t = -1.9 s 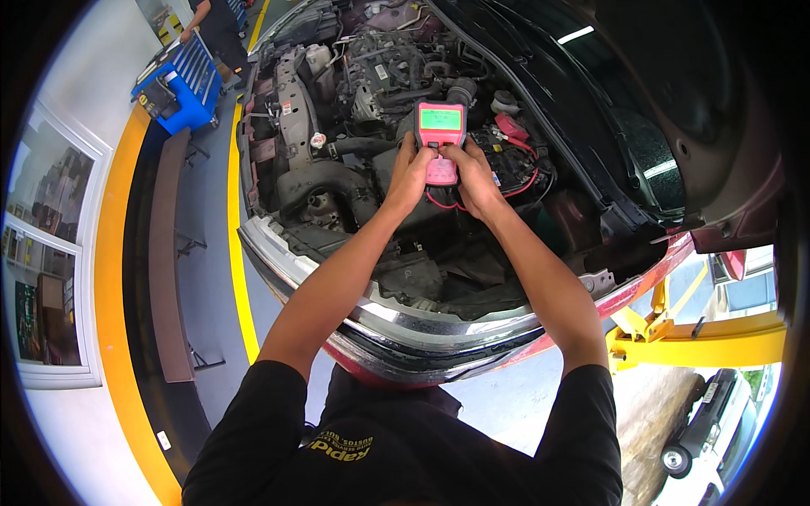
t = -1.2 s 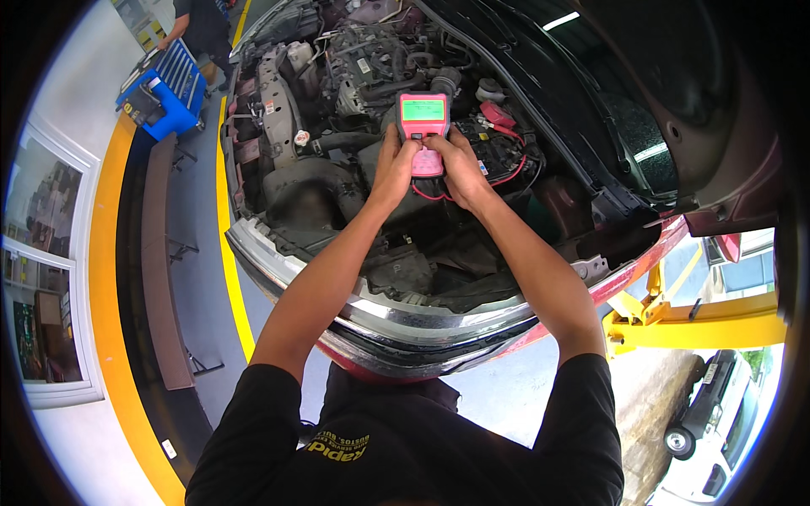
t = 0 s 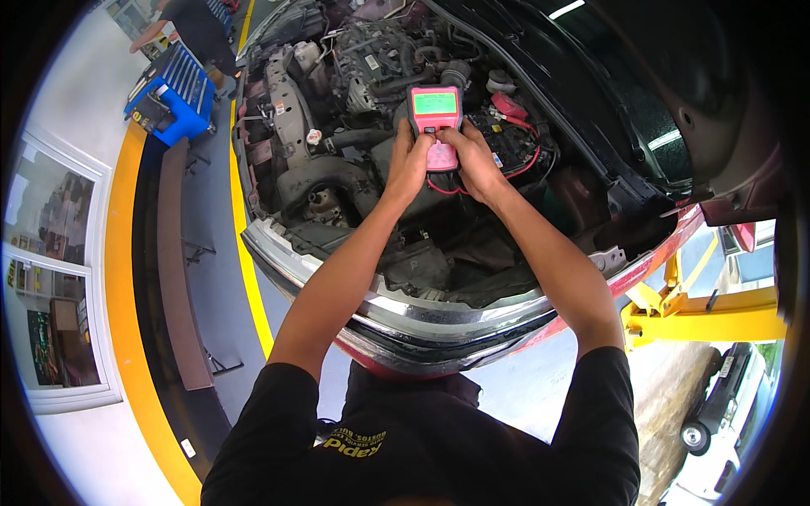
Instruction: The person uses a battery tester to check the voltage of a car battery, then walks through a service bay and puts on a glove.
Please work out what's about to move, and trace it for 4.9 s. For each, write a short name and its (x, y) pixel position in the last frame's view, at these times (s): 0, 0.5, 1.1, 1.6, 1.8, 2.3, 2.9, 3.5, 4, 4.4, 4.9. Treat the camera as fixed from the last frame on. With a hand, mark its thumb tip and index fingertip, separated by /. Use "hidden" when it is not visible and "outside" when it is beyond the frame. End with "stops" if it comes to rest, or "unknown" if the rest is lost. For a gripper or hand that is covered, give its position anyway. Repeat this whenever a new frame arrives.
right hand: (442, 131)/(436, 118) (442, 132)/(438, 117) (443, 130)/(436, 117) (444, 130)/(436, 120) (443, 129)/(437, 120) (442, 130)/(436, 119) (443, 129)/(438, 119) (444, 131)/(438, 117) (441, 136)/(433, 118) (438, 132)/(435, 118) (512, 125)/(525, 119)

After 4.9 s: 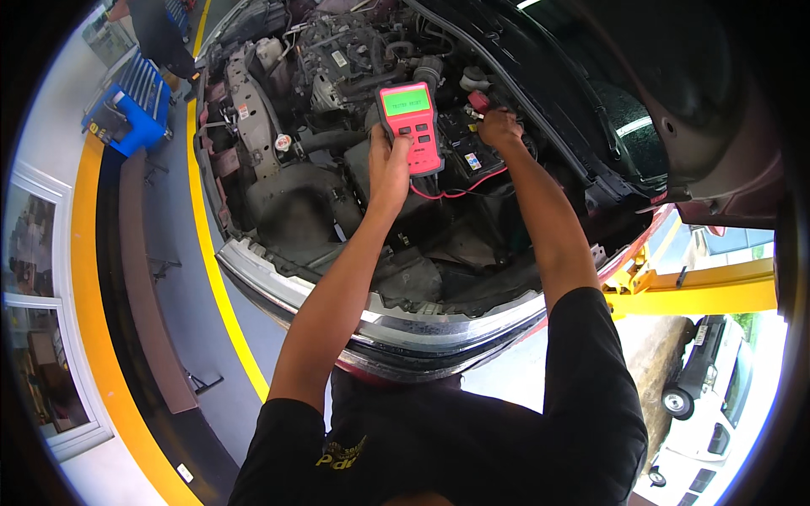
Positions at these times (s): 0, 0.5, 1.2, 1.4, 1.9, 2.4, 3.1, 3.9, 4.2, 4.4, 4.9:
red battery tester with clamp leads: (410, 128) (405, 126) (401, 135) (386, 137) (405, 138) (375, 138) (369, 131) (187, 271) (102, 363) (78, 411) (65, 372)
green and black cloth: (511, 221) (511, 221) (511, 221) (511, 221) (511, 221) (511, 221) (511, 221) (243, 349) (139, 426) (103, 438) (70, 364)
left hand: (405, 134)/(401, 125) (401, 133)/(401, 123) (376, 120)/(405, 117) (355, 118)/(392, 118) (372, 114)/(418, 118) (351, 118)/(381, 118) (332, 117)/(375, 111) (158, 331)/(191, 254) (102, 396)/(104, 354) (88, 438)/(74, 401) (71, 395)/(59, 363)
right hand: (483, 122)/(495, 115) (485, 115)/(497, 111) (457, 123)/(445, 97) (497, 130)/(494, 123) (502, 141)/(504, 137) (442, 112)/(438, 103) (503, 167)/(506, 153) (294, 393)/(272, 320) (176, 433)/(159, 388) (121, 429)/(109, 394) (84, 352)/(84, 346)

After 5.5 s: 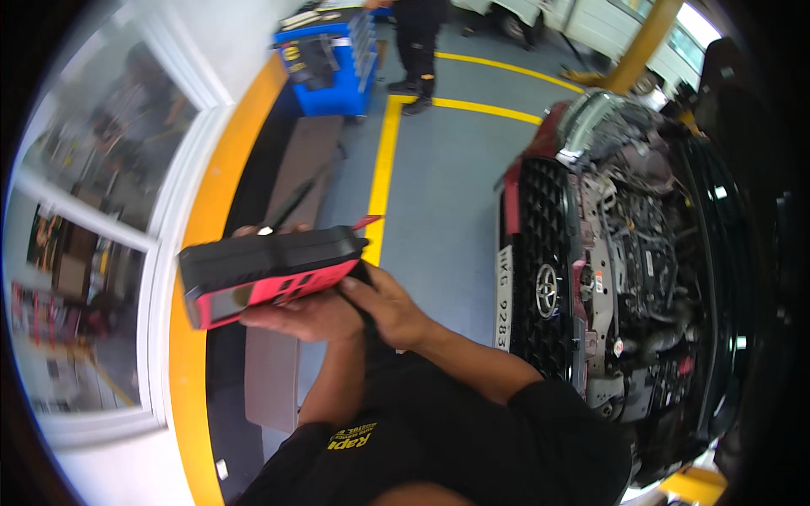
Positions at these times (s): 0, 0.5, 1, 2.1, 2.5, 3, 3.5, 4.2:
red battery tester with clamp leads: (272, 273) (320, 55) (487, 40) outside (534, 7) (556, 24) (537, 9) (550, 15)
green and black cloth: (363, 288) (385, 80) (499, 37) outside (551, 3) (583, 19) outside outside
left hand: (236, 319)/(232, 246) (297, 57)/(309, 44) (474, 31)/(485, 38) outside/(528, 1) (544, 4)/(550, 13) (551, 7)/(570, 22) outside outside
right hand: (342, 280)/(318, 260) (385, 89)/(383, 101) (505, 41)/(498, 39) (502, 11)/(513, 24) (514, 18)/(538, 30) (544, 35)/(563, 42) (534, 8)/(537, 16) (545, 15)/(548, 18)

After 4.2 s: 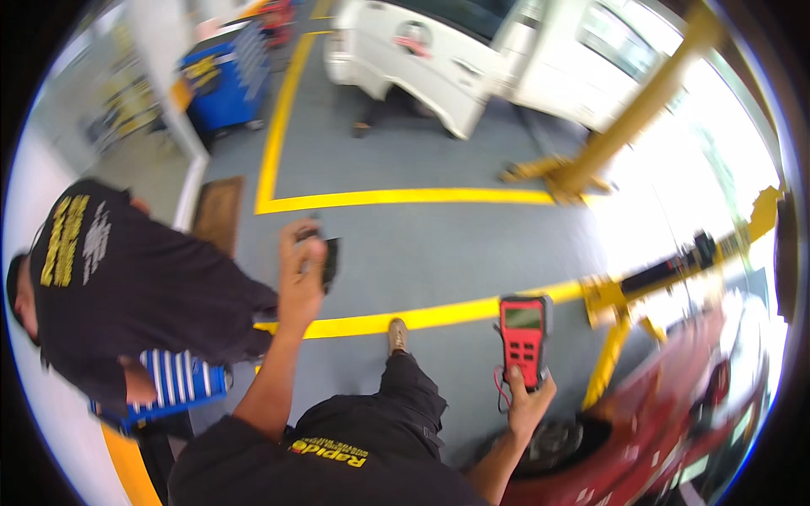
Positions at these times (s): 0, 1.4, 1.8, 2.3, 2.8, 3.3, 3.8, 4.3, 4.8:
red battery tester with clamp leads: (524, 340) (315, 41) (256, 19) (218, 14) outside outside outside outside outside
green and black cloth: (325, 262) (216, 179) (210, 170) (212, 86) (260, 29) (277, 8) outside outside outside
left hand: (314, 242)/(322, 244) (223, 164)/(219, 170) (204, 160)/(203, 172) (212, 83)/(213, 85) (262, 24)/(264, 28) (277, 6)/(279, 7) outside outside outside
right hand: (509, 365)/(513, 359) (318, 42)/(322, 47) (261, 20)/(264, 23) (222, 13)/(224, 18) outside outside outside outside outside

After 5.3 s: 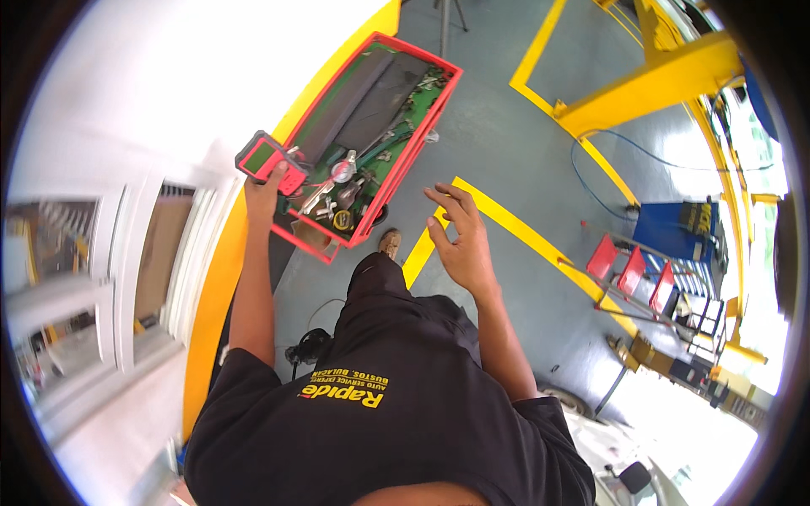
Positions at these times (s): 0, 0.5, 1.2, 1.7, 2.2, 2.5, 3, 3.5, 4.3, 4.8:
red battery tester with clamp leads: (273, 164) (293, 173) hidden hidden hidden hidden hidden hidden hidden hidden
green and black cloth: (324, 295) (277, 203) (593, 227) (603, 453) outside outside outside outside outside outside
left hand: (286, 166)/(280, 159) (300, 175)/(292, 167) (598, 227)/(594, 210) (626, 449)/(627, 446) (512, 505)/outside outside outside outside outside outside
right hand: (436, 223)/(433, 194) (511, 214)/(517, 201) (605, 342)/(611, 328) (594, 461)/(603, 454) outside outside outside outside outside outside

